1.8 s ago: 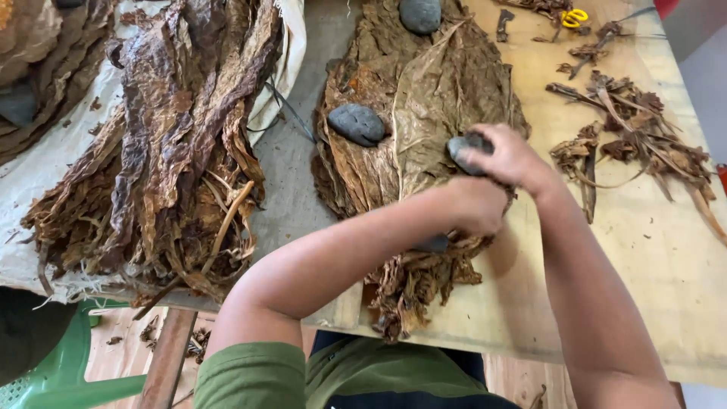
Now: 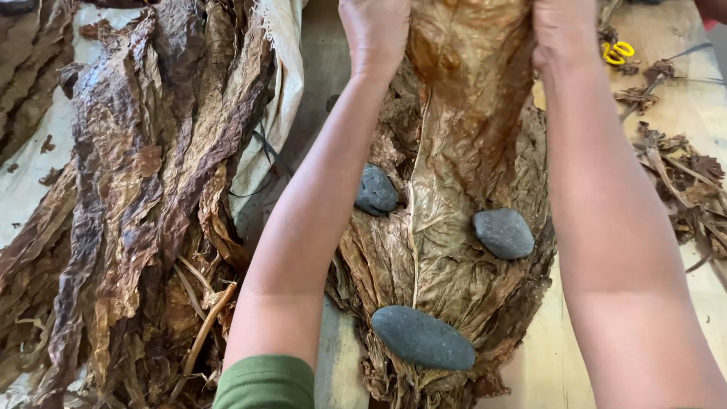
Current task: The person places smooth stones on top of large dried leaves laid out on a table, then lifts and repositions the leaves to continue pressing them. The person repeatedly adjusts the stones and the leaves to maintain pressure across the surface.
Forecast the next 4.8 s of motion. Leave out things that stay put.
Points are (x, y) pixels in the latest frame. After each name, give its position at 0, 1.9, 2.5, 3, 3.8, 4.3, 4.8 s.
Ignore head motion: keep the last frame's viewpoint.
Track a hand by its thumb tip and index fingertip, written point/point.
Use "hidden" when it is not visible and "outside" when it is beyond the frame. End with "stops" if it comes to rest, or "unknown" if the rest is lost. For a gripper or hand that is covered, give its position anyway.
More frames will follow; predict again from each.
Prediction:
large dried tobacco leaf: (454, 170) (449, 188) (446, 187) (444, 186) (443, 186) (442, 205) (455, 162)
left hand: outside (446, 46)/(444, 46) (391, 72)/(389, 62) (440, 120)/(421, 119) (411, 131)/(414, 126) (389, 118)/(406, 106) (354, 147)/(362, 133)
right hand: outside (457, 31)/(460, 18) (475, 79)/(484, 76) (501, 111)/(504, 119) (510, 129)/(491, 159) (419, 143)/(427, 111) (411, 151)/(424, 115)

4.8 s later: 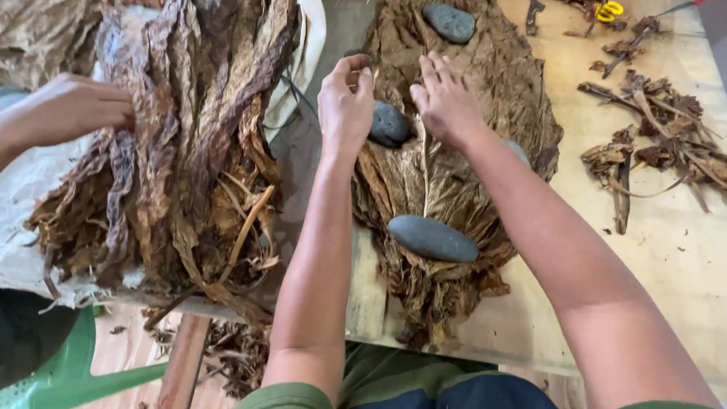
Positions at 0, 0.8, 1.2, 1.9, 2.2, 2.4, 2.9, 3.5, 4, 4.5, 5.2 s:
left hand: (363, 71)/(370, 62) (385, 133)/(388, 116) (430, 151)/(434, 135) (422, 147)/(418, 137) (420, 148)/(418, 141) (417, 148)/(417, 140) (405, 142)/(408, 137) (400, 141)/(402, 139) (389, 137)/(397, 128) (406, 128)/(407, 119) (404, 133)/(405, 128)
right hand: (412, 86)/(424, 57) (416, 173)/(429, 134) (420, 180)/(426, 153) (420, 179)/(424, 143) (420, 180)/(423, 146) (425, 175)/(423, 139) (433, 207)/(428, 170) (481, 234)/(492, 207) (511, 254)/(516, 228) (541, 144)/(542, 128) (498, 171)/(516, 146)

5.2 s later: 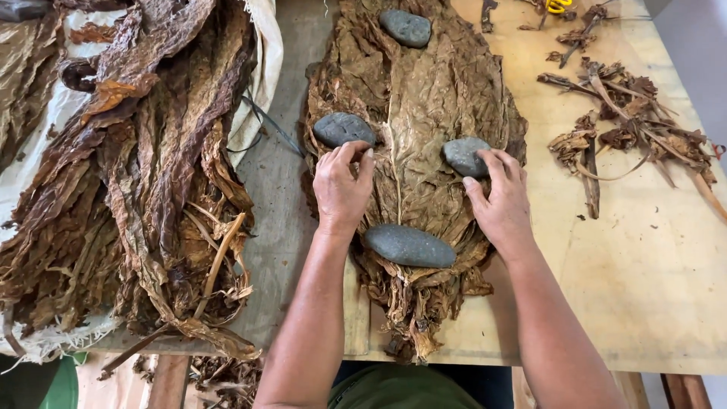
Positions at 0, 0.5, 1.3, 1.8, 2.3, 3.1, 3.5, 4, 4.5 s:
left hand: (369, 152)/(369, 147) (345, 142)/(346, 135) (358, 143)/(355, 138) (360, 147)/(355, 142) (364, 146)/(359, 134) (317, 134)/(320, 132) (340, 133)/(341, 133) (351, 140)/(346, 127) (359, 152)/(347, 127)
right hand: (467, 178)/(481, 152) (372, 105)/(380, 74) (346, 89)/(349, 68) (371, 47)/(382, 36) (378, 90)/(404, 67) (393, 99)/(393, 93) (384, 191)/(380, 190) (489, 150)/(500, 133) (455, 171)/(465, 135)

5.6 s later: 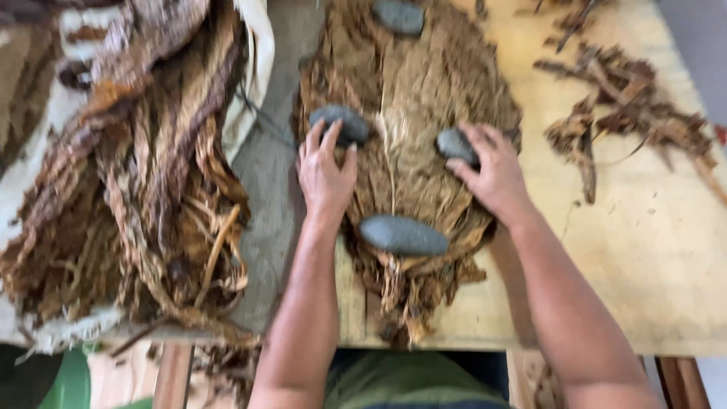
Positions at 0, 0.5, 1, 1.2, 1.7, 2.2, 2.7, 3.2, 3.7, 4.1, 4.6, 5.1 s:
left hand: (354, 153)/(340, 125) (353, 149)/(336, 124) (354, 148)/(336, 119) (355, 148)/(337, 119) (355, 149)/(337, 120) (355, 150)/(337, 121) (356, 149)/(337, 122) (356, 153)/(337, 122) (355, 152)/(339, 122) (379, 119)/(370, 96) (388, 55)/(370, 29) (383, 61)/(363, 41)
right hand: (447, 167)/(460, 126) (449, 164)/(456, 128) (446, 161)/(451, 130) (445, 162)/(451, 130) (447, 165)/(456, 129) (448, 165)/(456, 127) (452, 157)/(466, 119) (444, 159)/(450, 121) (368, 115)/(379, 85) (369, 124)/(377, 93) (366, 121)/(375, 90) (369, 112)/(381, 83)

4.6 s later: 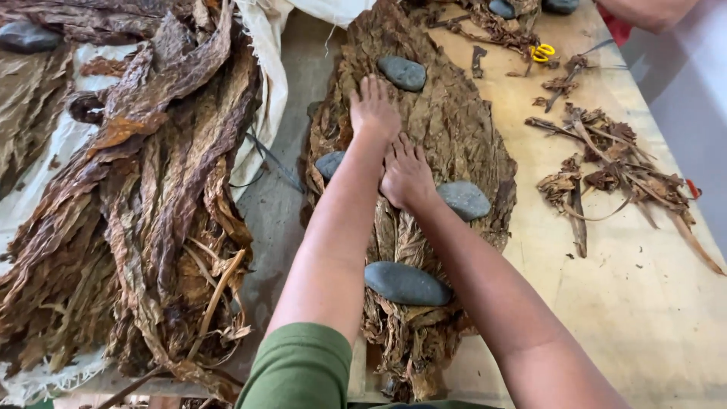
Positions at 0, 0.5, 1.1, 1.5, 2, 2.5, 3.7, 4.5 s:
left hand: (396, 106)/(380, 81) (391, 109)/(372, 90) (384, 91)/(374, 65) (384, 96)/(371, 80) (380, 133)/(368, 103) (400, 186)/(390, 157) (401, 186)/(393, 158) (437, 186)/(435, 155)
right hand: (374, 166)/(383, 137) (377, 157)/(389, 131) (376, 158)/(388, 132) (376, 159)/(388, 133) (374, 160)/(386, 135) (438, 145)/(446, 121) (471, 165)/(477, 137) (484, 164)/(482, 142)

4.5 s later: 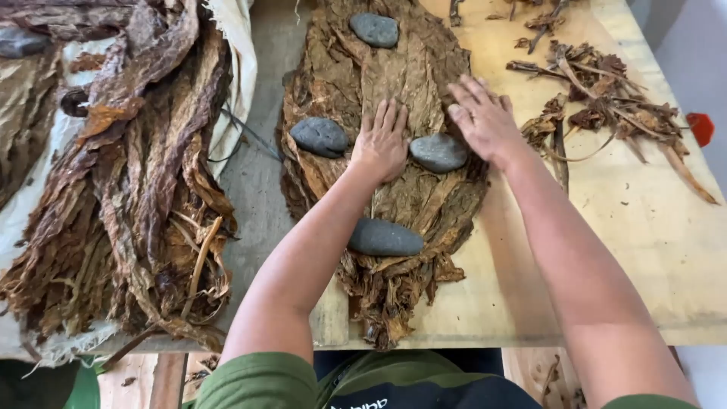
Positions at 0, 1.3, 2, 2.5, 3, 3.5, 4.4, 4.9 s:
long oval dark stone: (384, 237) (384, 237) (384, 237) (384, 237) (374, 241) (371, 242) (607, 203) (621, 220)
left hand: (409, 145)/(406, 113) (352, 145)/(328, 109) (295, 142)/(280, 124) (299, 143)/(287, 124) (306, 146)/(292, 127) (329, 154)/(301, 126) (332, 164)/(323, 114) (334, 162)/(319, 119)
right hand: (449, 115)/(448, 93) (358, 152)/(357, 121) (358, 154)/(357, 124) (358, 186)/(363, 149) (356, 266)/(353, 218) (357, 263)/(353, 221) (577, 213)/(619, 178) (435, 182)/(439, 141)

